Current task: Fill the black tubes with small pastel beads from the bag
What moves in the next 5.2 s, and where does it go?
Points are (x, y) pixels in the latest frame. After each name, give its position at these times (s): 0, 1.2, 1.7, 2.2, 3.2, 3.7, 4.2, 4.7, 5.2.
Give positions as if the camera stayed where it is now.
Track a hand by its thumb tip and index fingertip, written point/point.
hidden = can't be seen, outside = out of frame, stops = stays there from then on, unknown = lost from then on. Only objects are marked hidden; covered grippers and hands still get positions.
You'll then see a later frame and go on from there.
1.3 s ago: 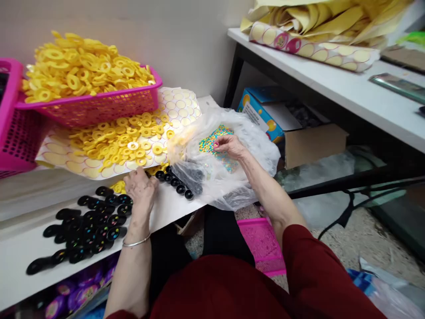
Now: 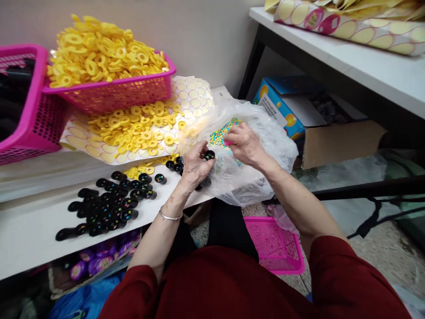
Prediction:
small pink scoop: (227, 142) (227, 138) (228, 142) (224, 135) (229, 144) (233, 141) (225, 142) (237, 141) (235, 143)
black tube: (209, 155) (160, 178) (160, 178) (160, 178) hidden hidden hidden hidden hidden
black tube: hidden (189, 179) (186, 179) (219, 143) (162, 187) (164, 185) (164, 185) (164, 185) hidden
black tube: (198, 186) (198, 186) (198, 186) (198, 186) (198, 186) (197, 186) (217, 148) (196, 168) (173, 189)
left hand: (211, 159)/(208, 143) (186, 188)/(186, 177) (188, 180)/(183, 173) (220, 150)/(221, 143) (169, 186)/(156, 182) (201, 188)/(198, 181) (220, 153)/(220, 145) (203, 169)/(197, 164) (178, 190)/(173, 182)
right hand: (229, 141)/(224, 146) (224, 142)/(227, 137) (225, 148)/(227, 142) (228, 140)/(222, 145) (226, 145)/(227, 142) (230, 145)/(234, 140) (226, 142)/(221, 147) (237, 141)/(233, 142) (237, 145)/(233, 144)

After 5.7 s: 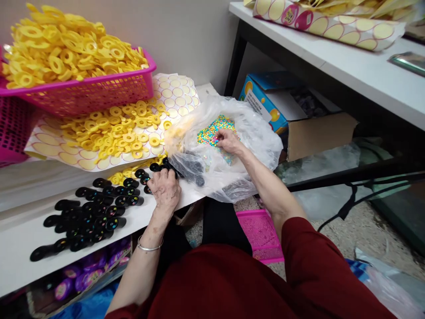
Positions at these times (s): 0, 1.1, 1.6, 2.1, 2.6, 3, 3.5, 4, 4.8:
small pink scoop: (216, 139) hidden hidden (224, 153) (227, 150) (220, 139) (216, 137) (217, 136) (203, 173)
black tube: hidden (215, 141) (198, 157) (149, 204) (144, 202) (144, 201) (144, 201) (145, 200) hidden
black tube: hidden hidden hidden hidden hidden hidden (164, 168) (206, 144) (168, 205)
left hand: (175, 179)/(175, 178) (215, 148)/(213, 143) (210, 160)/(209, 152) (157, 203)/(150, 200) (155, 202)/(145, 196) (163, 183)/(159, 180) (165, 173)/(163, 170) (209, 148)/(209, 138) (175, 203)/(166, 197)
right hand: (216, 143)/(214, 140) (217, 140)/(213, 142) (206, 153)/(203, 157) (220, 156)/(222, 153) (224, 152)/(226, 151) (217, 139)/(217, 138) (213, 141)/(215, 138) (215, 139)/(217, 137) (198, 180)/(202, 171)

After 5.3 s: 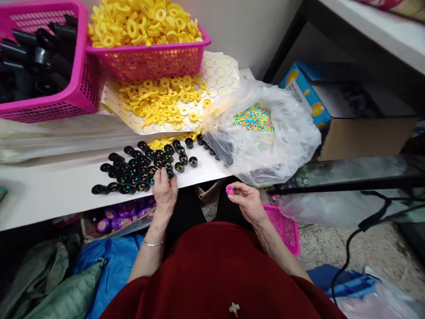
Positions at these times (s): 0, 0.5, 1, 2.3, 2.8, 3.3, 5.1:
small pink scoop: (230, 189) (239, 176) hidden (269, 126) (222, 172) hidden hidden
black tube: hidden (190, 140) (188, 127) (237, 138) (176, 185) (182, 174) (181, 171)
left hand: (173, 176)/(166, 168) (189, 143)/(189, 139) (192, 130)/(188, 125) (236, 144)/(238, 137) (180, 184)/(176, 176) (185, 177)/(179, 169) (231, 164)/(227, 162)
right hand: (227, 196)/(230, 189) (238, 181)/(238, 173) (255, 123)/(250, 124) (263, 130)/(266, 126) (221, 176)/(220, 175) (232, 171)/(225, 166) (252, 132)/(249, 132)

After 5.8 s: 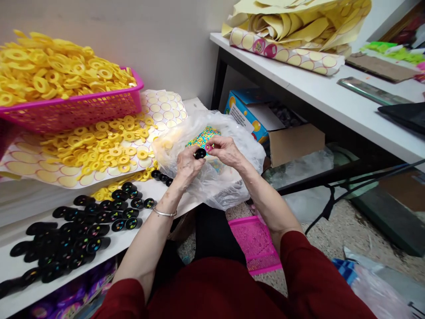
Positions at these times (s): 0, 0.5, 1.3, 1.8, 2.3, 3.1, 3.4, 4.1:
small pink scoop: (209, 147) (206, 148) (201, 160) (147, 198) (132, 193) (141, 195) (208, 153) (205, 146)
black tube: (200, 153) (197, 156) (150, 214) hidden hidden hidden hidden hidden
left hand: (202, 158)/(203, 150) (200, 161)/(199, 152) (153, 216)/(148, 207) (149, 221)/(134, 210) (136, 219)/(130, 206) (131, 224)/(116, 215) (174, 196)/(173, 192) (163, 187)/(157, 181)
right hand: (206, 149)/(205, 150) (205, 150)/(201, 152) (194, 166)/(198, 157) (139, 202)/(146, 195) (124, 197)/(131, 190) (136, 196)/(137, 192) (206, 154)/(204, 155) (202, 150)/(203, 148)

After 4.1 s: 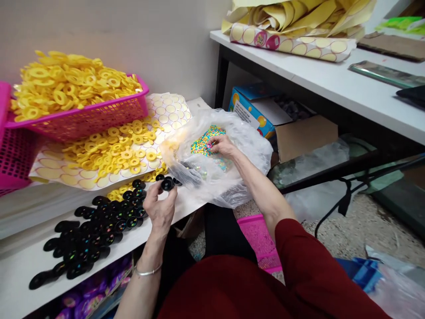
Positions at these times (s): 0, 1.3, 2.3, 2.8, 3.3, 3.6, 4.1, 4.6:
black tube: (167, 183) (165, 204) hidden hidden hidden hidden hidden hidden
black tube: hidden hidden hidden (199, 156) (199, 161) (173, 205) hidden hidden
left hand: (172, 187)/(166, 182) (168, 205)/(165, 198) (166, 185)/(168, 178) (200, 161)/(202, 149) (199, 166)/(201, 159) (174, 206)/(176, 199) (164, 194)/(165, 187) (172, 195)/(170, 185)
right hand: (207, 149)/(208, 147) (212, 157)/(214, 154) (205, 150)/(208, 146) (203, 151)/(204, 152) (210, 149)/(211, 148) (200, 154)/(203, 151) (176, 183)/(172, 185) (175, 188)/(173, 189)

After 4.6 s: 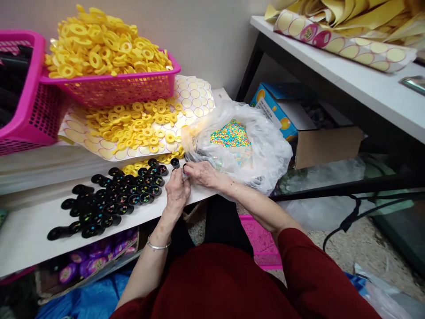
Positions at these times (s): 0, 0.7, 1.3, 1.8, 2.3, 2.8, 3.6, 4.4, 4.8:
small pink scoop: hidden hidden (237, 136) (236, 140) (235, 145) (231, 140) (234, 134) (241, 142) (238, 143)
black tube: hidden hidden (218, 147) (222, 145) (180, 188) hidden hidden hidden hidden
black tube: (175, 162) (175, 162) (175, 162) (175, 162) (175, 162) (174, 162) (221, 141) (169, 157) (171, 161)
left hand: (185, 178)/(185, 168) (182, 172)/(186, 166) (218, 151)/(219, 139) (225, 148)/(227, 140) (181, 188)/(181, 185) (177, 162)/(172, 164) (221, 145)/(223, 133) (174, 163)/(172, 157) (172, 165)/(170, 163)

